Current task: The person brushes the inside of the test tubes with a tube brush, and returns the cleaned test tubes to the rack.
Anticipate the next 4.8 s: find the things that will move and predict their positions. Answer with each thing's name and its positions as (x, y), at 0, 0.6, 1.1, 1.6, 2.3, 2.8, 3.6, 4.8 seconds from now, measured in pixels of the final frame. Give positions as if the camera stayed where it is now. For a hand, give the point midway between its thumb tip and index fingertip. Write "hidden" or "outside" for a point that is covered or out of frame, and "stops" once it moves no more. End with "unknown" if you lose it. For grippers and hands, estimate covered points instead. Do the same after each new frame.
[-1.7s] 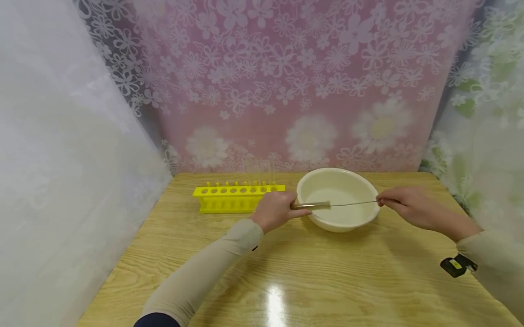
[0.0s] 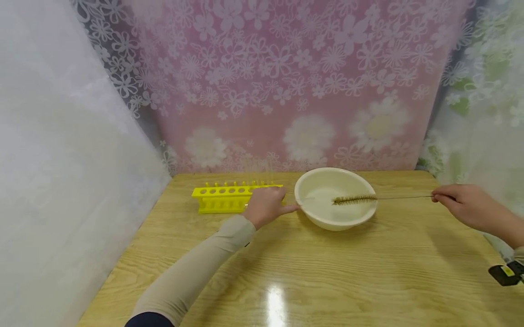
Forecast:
clear glass test tube: (290, 202) (297, 199) (300, 201) (301, 202) (295, 192) (270, 177) (222, 162) (233, 177)
left hand: (295, 206) (303, 201) (305, 200) (307, 200) (304, 199) (279, 177) (240, 160) (247, 177)
right hand: (436, 194) (438, 193) (433, 193) (430, 192) (428, 193) (428, 193) (423, 192) (421, 192)

